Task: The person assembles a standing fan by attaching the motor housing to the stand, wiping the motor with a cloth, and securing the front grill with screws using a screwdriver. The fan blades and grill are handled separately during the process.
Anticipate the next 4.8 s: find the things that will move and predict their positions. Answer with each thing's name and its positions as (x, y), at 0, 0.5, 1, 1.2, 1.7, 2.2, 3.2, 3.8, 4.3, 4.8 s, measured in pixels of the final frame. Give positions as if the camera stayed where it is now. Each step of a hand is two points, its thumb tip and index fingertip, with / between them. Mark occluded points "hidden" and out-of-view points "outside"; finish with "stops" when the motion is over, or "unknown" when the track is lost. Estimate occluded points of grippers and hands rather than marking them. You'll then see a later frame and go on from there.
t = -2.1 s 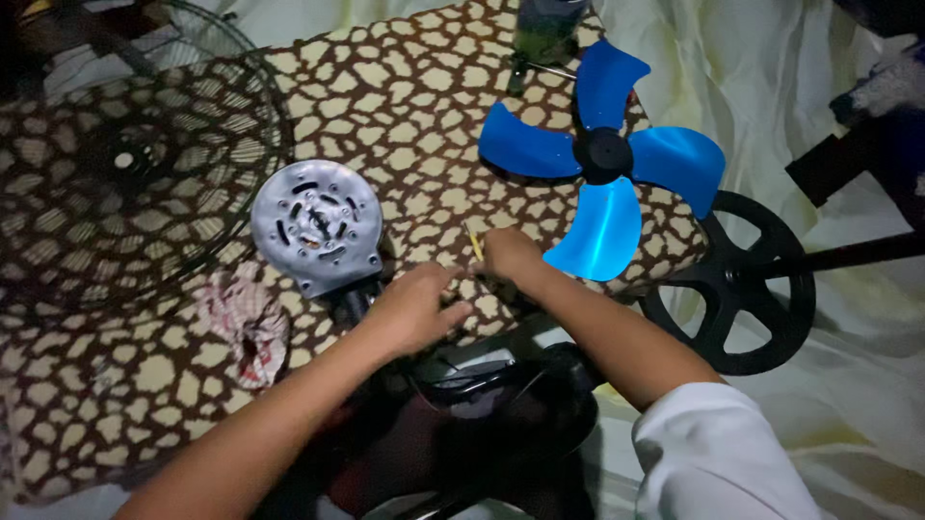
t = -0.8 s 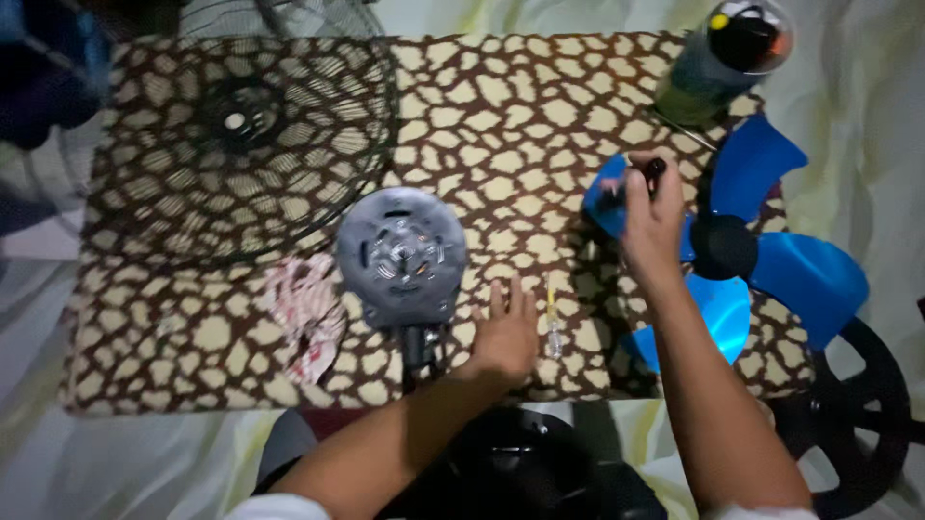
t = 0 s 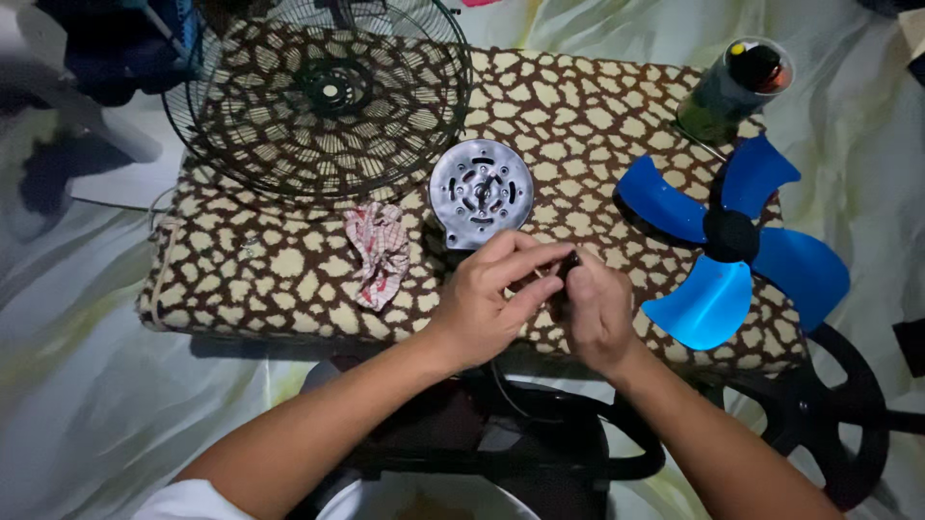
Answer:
small green oil bottle: (565, 274) (474, 359) (579, 261) (605, 233) (539, 180) (522, 177) (513, 163) (504, 158) stops
fan motor on black tubular frame: (481, 192) (481, 192) (481, 192) (493, 192) (484, 194) (483, 194) (482, 176) (477, 173) stops
left hand: (557, 282)/(568, 244) (505, 314)/(506, 307) (465, 205)/(451, 177) (463, 189)/(442, 147) (450, 199)/(436, 163) (448, 192)/(436, 171) (445, 172)/(440, 166) (439, 169)/(436, 166) stops
right hand: (578, 266)/(548, 273) (510, 342)/(485, 347) (571, 291)/(591, 260) (595, 265)/(609, 236) (540, 207)/(545, 179) (528, 201)/(525, 172) (524, 173)/(519, 157) (522, 166)/(515, 148) (518, 157)/(506, 140) (519, 160)/(506, 145)

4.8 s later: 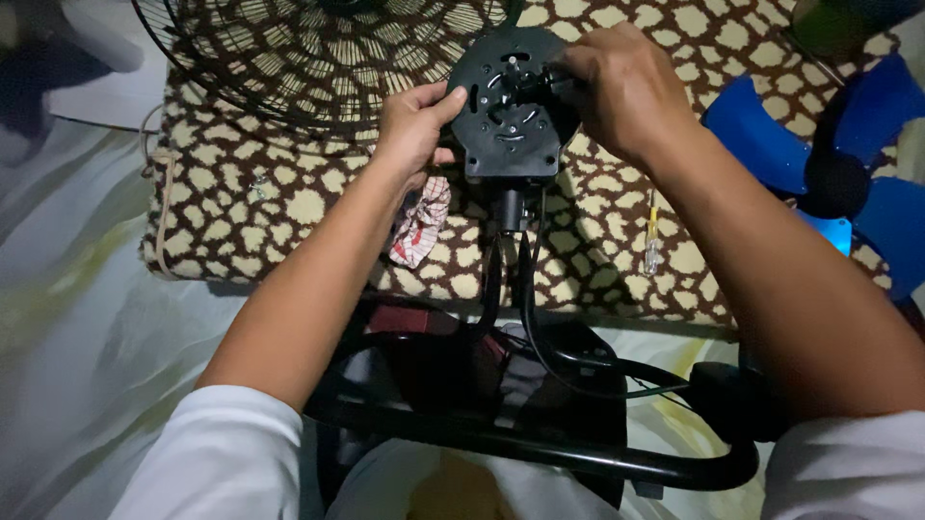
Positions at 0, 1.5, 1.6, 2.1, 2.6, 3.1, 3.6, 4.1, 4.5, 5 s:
small green oil bottle: (551, 82) (548, 81) (564, 78) (669, 86) (679, 101) (687, 94) stops
fan motor on black tubular frame: (513, 101) (513, 100) (513, 102) (528, 118) stops
left hand: (463, 90)/(466, 86) (463, 93)/(466, 91) (462, 95)/(464, 92) (479, 104)/(473, 92) (486, 109)/(468, 73) (539, 193)/(486, 57) (536, 182)/(482, 54) (530, 183)/(481, 59) (534, 180)/(483, 57) (535, 178)/(483, 53)
right hand: (575, 86)/(560, 63) (567, 89)/(562, 65) (583, 93)/(570, 62) (651, 123)/(693, 64) (650, 113)/(698, 72) (560, 133)/(559, 93) (547, 115)/(552, 99) (541, 115)/(572, 73) (539, 108)/(555, 97) (541, 117)/(541, 94)

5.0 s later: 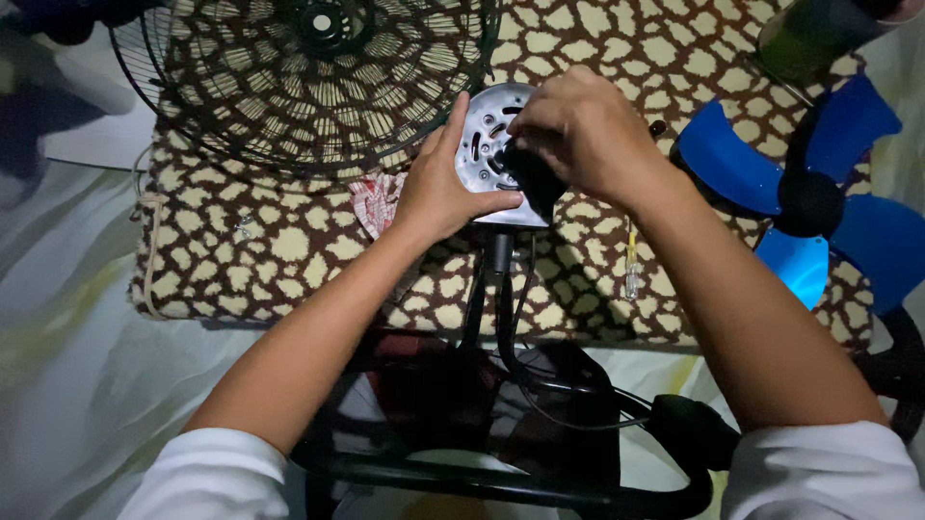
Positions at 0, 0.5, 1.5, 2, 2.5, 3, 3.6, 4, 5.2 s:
fan motor on black tubular frame: (507, 153) (507, 153) (511, 180) (510, 162) (502, 158) stops
left hand: (517, 204)/(459, 88) (517, 204)/(460, 89) (513, 230)/(457, 108) (511, 218)/(453, 100) (509, 206)/(454, 92) stops
right hand: (517, 148)/(516, 126) (519, 156)/(514, 130) (513, 124)/(505, 120) (553, 63)/(550, 55) (513, 145)/(511, 130) (503, 149)/(511, 121) (497, 152)/(531, 126) (492, 141)/(518, 126) (520, 141)/(512, 122)

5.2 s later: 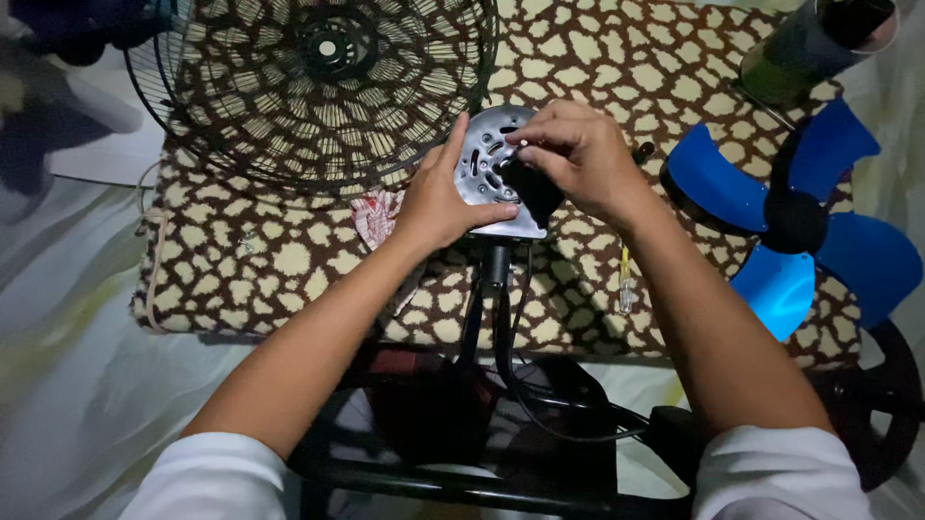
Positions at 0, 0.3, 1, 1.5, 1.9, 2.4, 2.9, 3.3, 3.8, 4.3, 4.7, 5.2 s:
fan motor on black tubular frame: (506, 170) (503, 169) (505, 171) (503, 177) (502, 176) (502, 177) (503, 179) (503, 177) (501, 177) (511, 179) (539, 177) (523, 185)
red and white checked cloth: (374, 217) (374, 217) (374, 217) (374, 217) (374, 217) (374, 217) (374, 217) (374, 217) (374, 217) (374, 217) (374, 217) (417, 271)
left hand: (513, 218)/(459, 110) (513, 213)/(456, 106) (511, 214)/(459, 107) (512, 215)/(459, 108) (509, 218)/(458, 111) (509, 216)/(461, 106) (511, 218)/(462, 111) (512, 216)/(462, 111) (509, 218)/(459, 111) (505, 231)/(455, 118) (488, 201)/(441, 108) (393, 270)/(402, 228)
right hand: (520, 159)/(512, 142) (513, 159)/(523, 132) (551, 157)/(550, 132) (524, 156)/(514, 143) (512, 153)/(536, 128) (511, 156)/(540, 145) (512, 152)/(534, 144) (512, 158)/(528, 136) (500, 166)/(521, 141) (665, 149)/(686, 135) (651, 175)/(673, 177) (465, 271)/(435, 284)

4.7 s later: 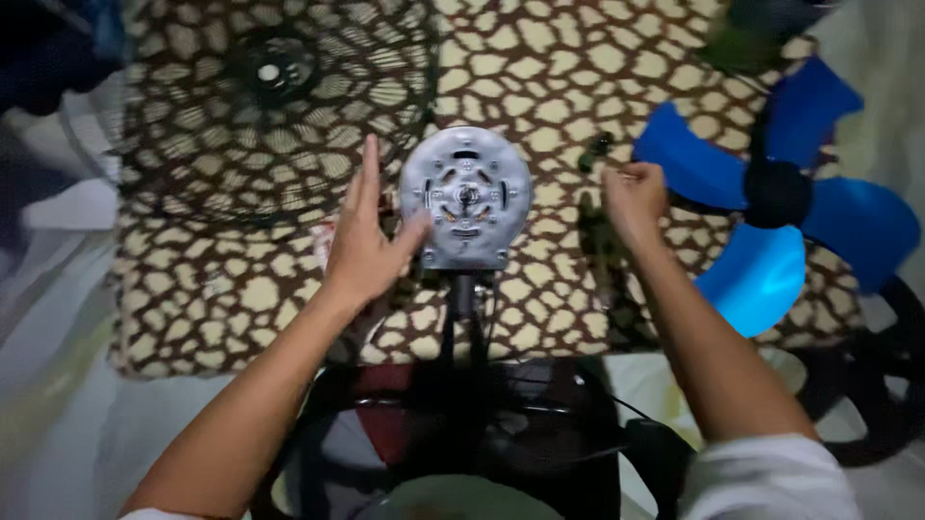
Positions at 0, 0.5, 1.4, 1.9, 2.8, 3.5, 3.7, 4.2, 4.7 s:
small green oil bottle: (596, 150) (596, 150) (596, 150) (596, 150) (588, 163) (548, 240) (538, 225) (532, 244) (530, 201)
fan motor on black tubular frame: (467, 195) (452, 205) stops
red and white checked cloth: (322, 246) (374, 295) (336, 271) (349, 269) (333, 294) stops
left hand: (430, 219)/(365, 132) (347, 298)/(351, 255) (326, 280)/(321, 231) (342, 264)/(329, 246) (407, 295)/(405, 263) (544, 262)/(531, 257) (535, 260)/(535, 252) (519, 281)/(516, 249) (412, 209)/(366, 170)
right hand: (606, 164)/(629, 164) (413, 295)/(389, 309) (332, 271)/(315, 254) (523, 224)/(443, 261) (587, 143)/(589, 132) (584, 198)/(538, 206) (564, 226)/(527, 201) (589, 199)/(552, 206) (524, 225)/(536, 191)

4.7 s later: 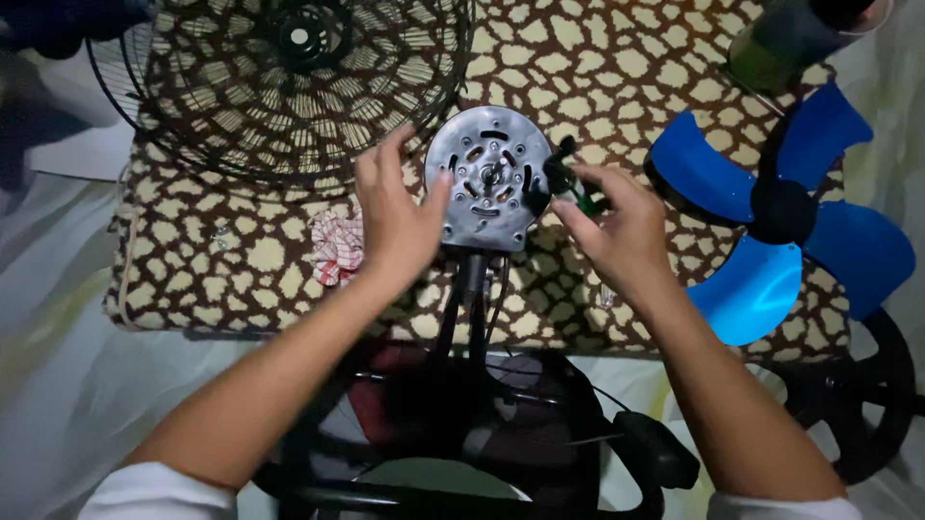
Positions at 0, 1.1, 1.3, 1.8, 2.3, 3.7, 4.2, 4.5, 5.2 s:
small green oil bottle: (569, 181) (496, 134) (497, 137) (505, 131) (507, 131) (511, 130) (602, 114) (619, 140) (724, 95)
fan motor on black tubular frame: (487, 175) (455, 151) (453, 153) (472, 142) (476, 143) (479, 142) (484, 148) (486, 159) (479, 183)
left hand: (450, 177)/(411, 132) (410, 140)/(401, 128) (411, 138)/(406, 135) (432, 127)/(417, 129) (433, 127)/(419, 127) (433, 126)/(421, 126) (438, 131)/(425, 130) (441, 142)/(426, 133) (647, 263)/(645, 213)
right hand: (558, 206)/(574, 173) (508, 151)/(506, 118) (506, 152)/(502, 119) (516, 145)/(515, 120) (522, 149)/(518, 118) (523, 149)/(523, 122) (586, 132)/(614, 82) (610, 152)/(644, 103) (704, 104)/(737, 89)

